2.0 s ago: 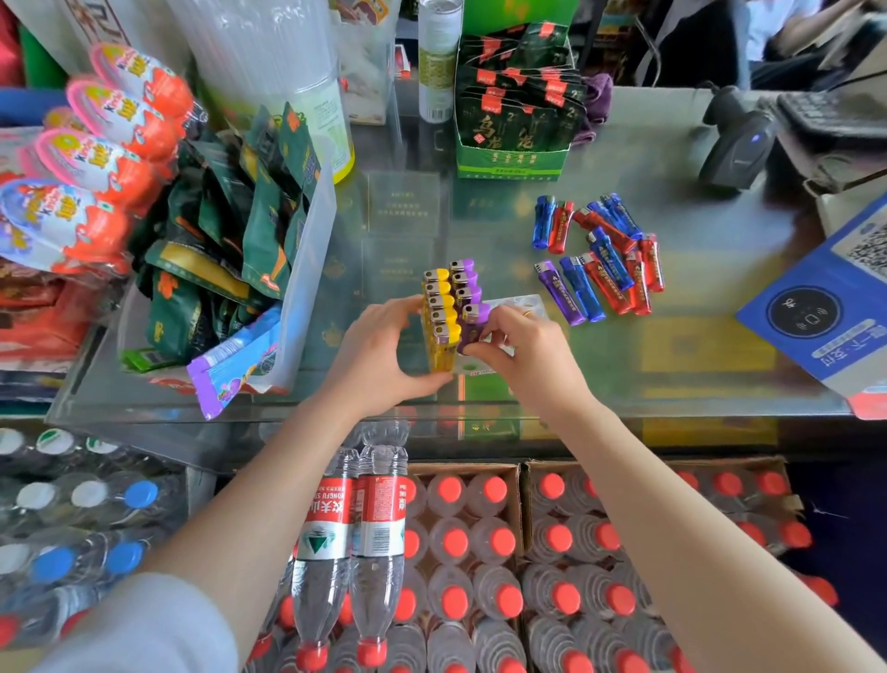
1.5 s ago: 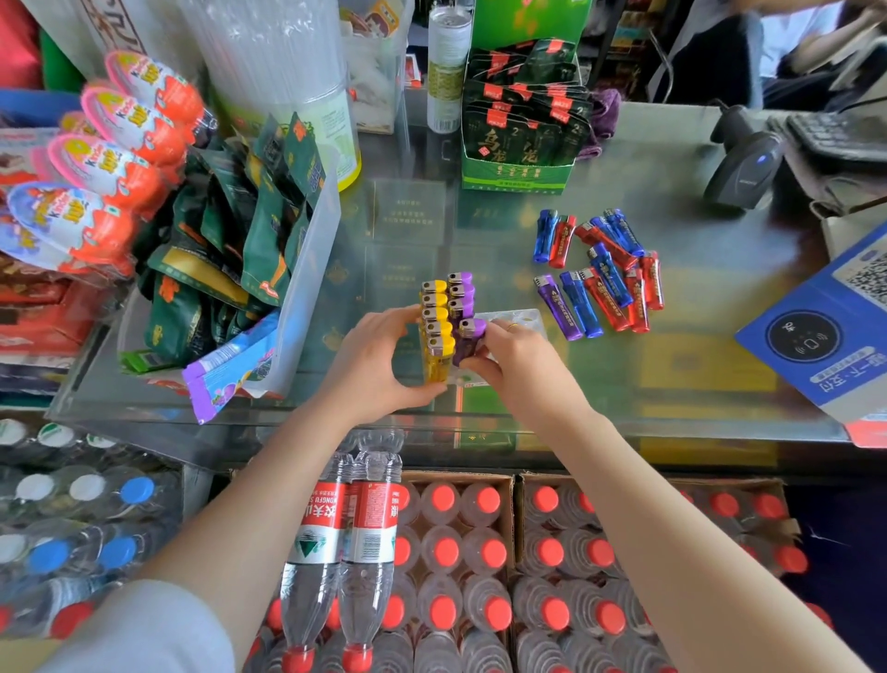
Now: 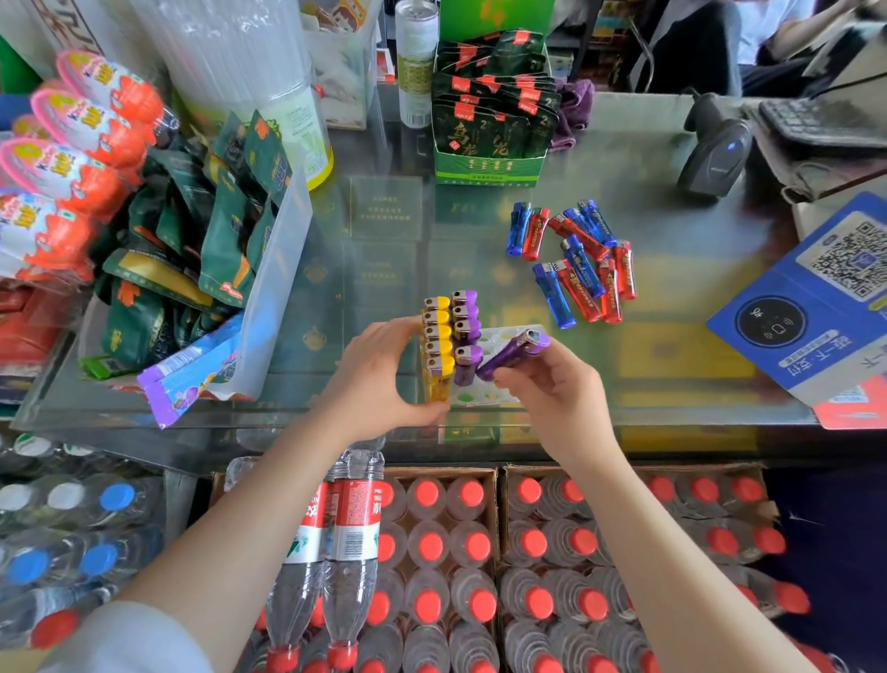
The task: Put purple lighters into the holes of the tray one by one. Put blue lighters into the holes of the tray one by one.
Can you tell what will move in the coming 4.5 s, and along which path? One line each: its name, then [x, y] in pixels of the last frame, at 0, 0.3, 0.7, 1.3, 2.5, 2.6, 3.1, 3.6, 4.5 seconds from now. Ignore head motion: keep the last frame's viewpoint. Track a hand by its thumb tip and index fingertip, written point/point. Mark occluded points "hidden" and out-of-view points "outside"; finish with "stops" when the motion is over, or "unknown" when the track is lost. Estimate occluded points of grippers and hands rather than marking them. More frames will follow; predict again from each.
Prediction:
clear plastic lighter tray: [482, 372] [493, 350] [493, 342] [494, 336] [495, 361] [497, 360] [486, 348] [481, 333] [481, 336]
purple lighter: [511, 354] [472, 371] [478, 358] [476, 351] stops
blue lighter: [553, 294] [553, 294] [553, 294] [553, 294] [504, 299] [499, 300] [492, 273] stops
blue lighter: [518, 228] [518, 228] [518, 228] [518, 228] [518, 228] [518, 228] [518, 228] [510, 210] [478, 289]
left hand: [450, 404]/[439, 334] [456, 398]/[439, 330] [459, 389]/[439, 320] [462, 380]/[447, 314] [464, 396]/[441, 320] [465, 398]/[442, 324] [458, 386]/[436, 318] [455, 373]/[425, 304] [453, 367]/[426, 304]
right hand: [496, 376]/[497, 362] [471, 389]/[471, 378] [474, 376]/[482, 368] [480, 370]/[495, 373] [489, 315]/[492, 311] [485, 316]/[494, 312] [501, 314]/[477, 295] [512, 229]/[517, 220] [494, 284]/[497, 284]

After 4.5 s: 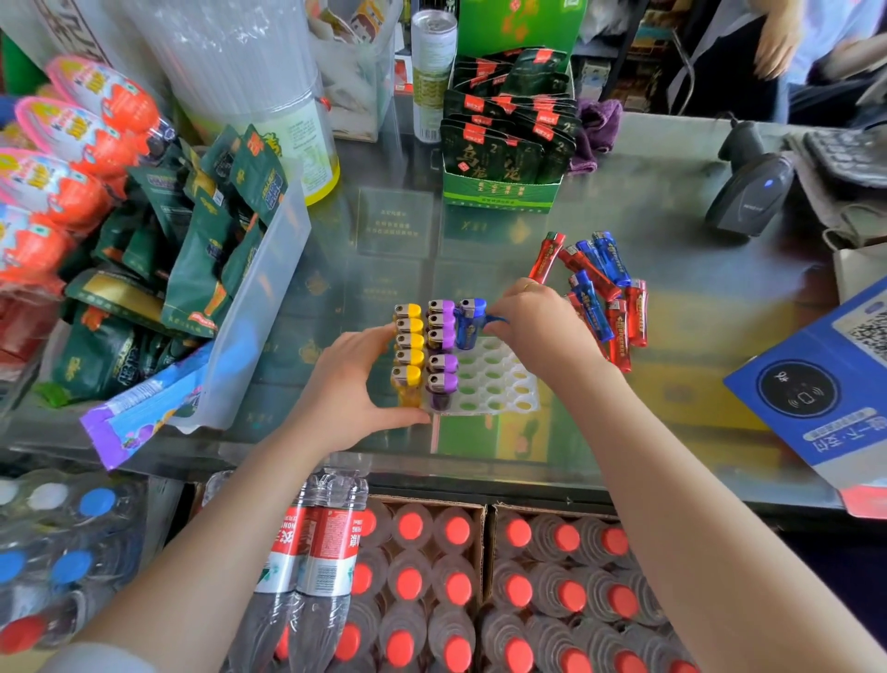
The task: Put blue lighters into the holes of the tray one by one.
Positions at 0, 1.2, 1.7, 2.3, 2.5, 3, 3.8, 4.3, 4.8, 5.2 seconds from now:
clear plastic lighter tray: [471, 379] [465, 402] [468, 398] [471, 392] [475, 389] [502, 383] [495, 385] [493, 386] [496, 385] [511, 370]
blue lighter: [475, 323] [476, 350] [476, 340] [484, 337] [484, 339] [506, 324] stops
blue lighter: [592, 305] [592, 305] [592, 305] [592, 305] [592, 305] [590, 302] [522, 358] [511, 351] [501, 352] [507, 347]
left hand: [436, 413]/[416, 337] [425, 434]/[424, 350] [430, 433]/[426, 352] [438, 420]/[427, 334] [441, 418]/[435, 336] [458, 412]/[448, 327] [455, 418]/[452, 325] [454, 416]/[451, 326] [456, 416]/[448, 343] [465, 404]/[458, 332]
right hand: [494, 319]/[498, 317] [470, 362]/[491, 357] [470, 360]/[487, 355] [478, 367]/[500, 376] [474, 367]/[493, 370] [608, 317]/[605, 314] [504, 373]/[516, 381] [503, 365]/[521, 368] [503, 383]/[525, 379] [627, 302]/[609, 295]

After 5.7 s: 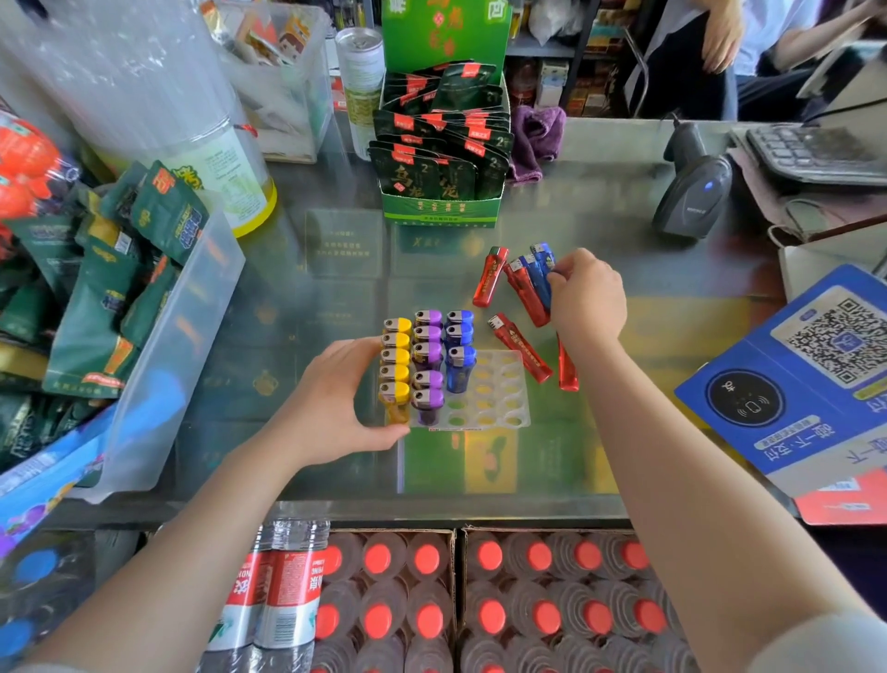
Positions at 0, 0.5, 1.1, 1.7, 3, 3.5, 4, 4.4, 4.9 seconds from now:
clear plastic lighter tray: [459, 391] [456, 403] [448, 419] [447, 423] [449, 414] [451, 413] [446, 415] stops
blue lighter: [546, 266] [527, 282] [472, 441] [450, 437] [439, 425] stops
blue lighter: [536, 280] [536, 280] [536, 280] [536, 280] [497, 288] [527, 370] [460, 435] [461, 435] [454, 424]
left hand: [410, 426]/[406, 353] [413, 442]/[408, 375] [402, 459]/[395, 389] [404, 460]/[394, 382] [411, 453]/[397, 364] [417, 449]/[404, 371] [410, 462]/[393, 365] stops
right hand: [559, 271]/[561, 268] [517, 305]/[515, 309] [464, 438]/[458, 430] [450, 428]/[476, 429] [522, 300]/[524, 287] [499, 371]/[504, 381] [449, 432]/[457, 427] [454, 431]/[468, 417] [455, 425]/[481, 417]

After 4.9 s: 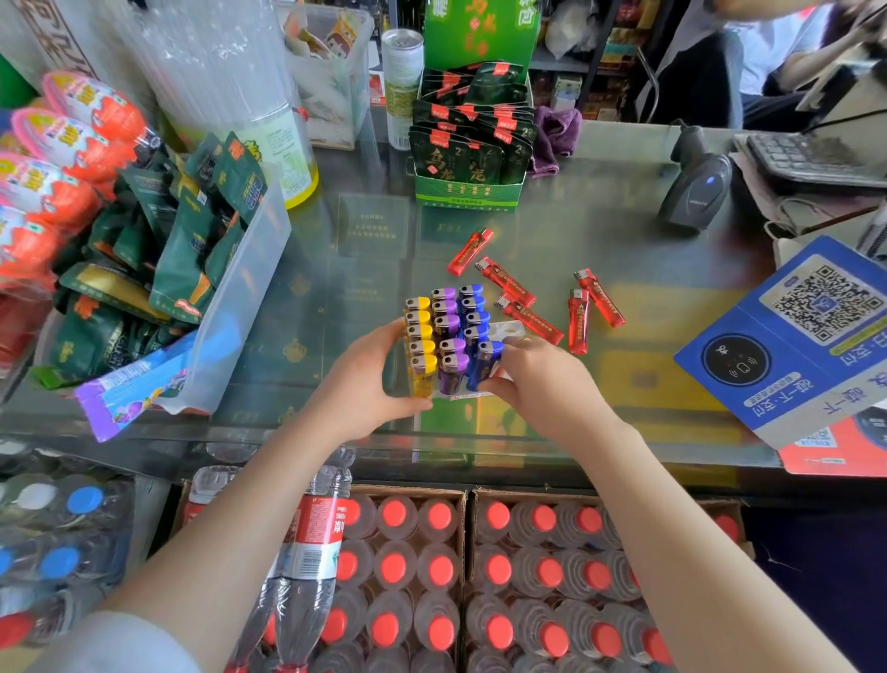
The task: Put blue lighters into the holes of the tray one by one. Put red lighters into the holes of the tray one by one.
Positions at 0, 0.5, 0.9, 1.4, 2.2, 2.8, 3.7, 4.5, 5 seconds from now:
red lighter: [531, 321] [525, 317] [523, 313] [499, 303] [497, 311] [501, 298] stops
red lighter: [506, 282] [506, 282] [506, 282] [506, 282] [506, 282] [501, 271] [509, 317] stops
right hand: [479, 371]/[501, 367] [551, 324]/[540, 313] [532, 323]/[534, 311] [486, 324]/[499, 315] [517, 316]/[505, 313] [518, 288]/[510, 281] [490, 340]/[495, 336] [490, 345]/[503, 341] [582, 322]/[590, 317]

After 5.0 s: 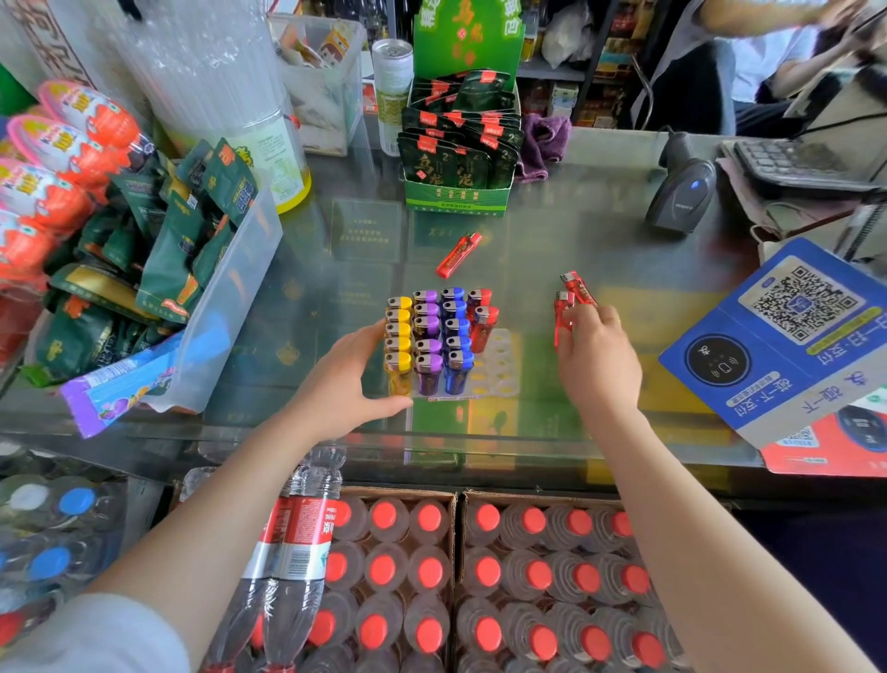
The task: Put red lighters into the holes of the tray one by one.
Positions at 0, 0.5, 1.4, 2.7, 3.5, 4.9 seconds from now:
clear plastic lighter tray: [456, 364] [455, 364] [450, 365] [454, 365] [452, 364] [416, 349]
red lighter: [563, 319] [526, 325] [483, 333] [428, 307] stops
red lighter: [581, 291] [581, 291] [581, 291] [584, 296] [549, 340] [436, 322]
left hand: [414, 396]/[408, 331] [416, 395]/[410, 335] [416, 397]/[410, 335] [416, 397]/[410, 336] [416, 396]/[412, 334] [385, 389]/[369, 326]
right hand: [567, 324]/[575, 319] [524, 329]/[522, 335] [481, 350]/[489, 344] [599, 306]/[595, 291] [532, 354]/[531, 344] [466, 354]/[453, 341]

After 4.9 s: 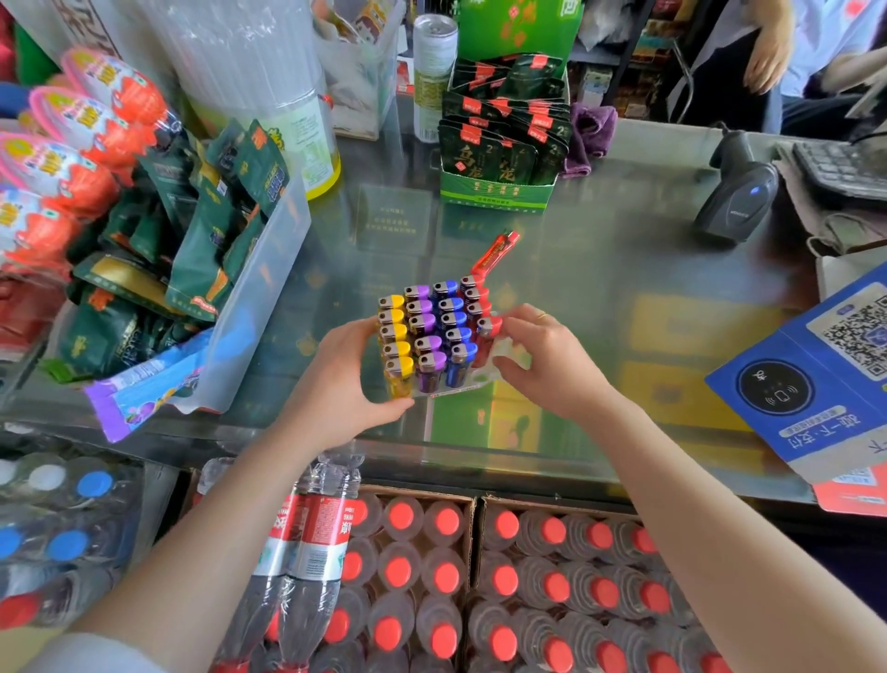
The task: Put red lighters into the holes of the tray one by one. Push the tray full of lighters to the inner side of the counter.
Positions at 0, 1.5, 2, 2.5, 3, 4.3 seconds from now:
clear plastic lighter tray: [449, 355] [446, 366] [456, 365] [456, 364] [454, 364] [407, 240]
red lighter: [485, 339] [483, 361] stops
red lighter: [495, 254] [519, 340] [502, 377] [493, 372] [489, 369] [403, 245]
left hand: [415, 397]/[400, 328] [410, 403]/[403, 321] [416, 400]/[409, 311] [416, 401]/[413, 311] [417, 401]/[412, 312] [359, 297]/[342, 264]
right hand: [500, 363]/[488, 348] [501, 371]/[511, 363] [488, 389]/[498, 383] [482, 366]/[517, 352] [484, 361]/[508, 351] [400, 273]/[450, 248]

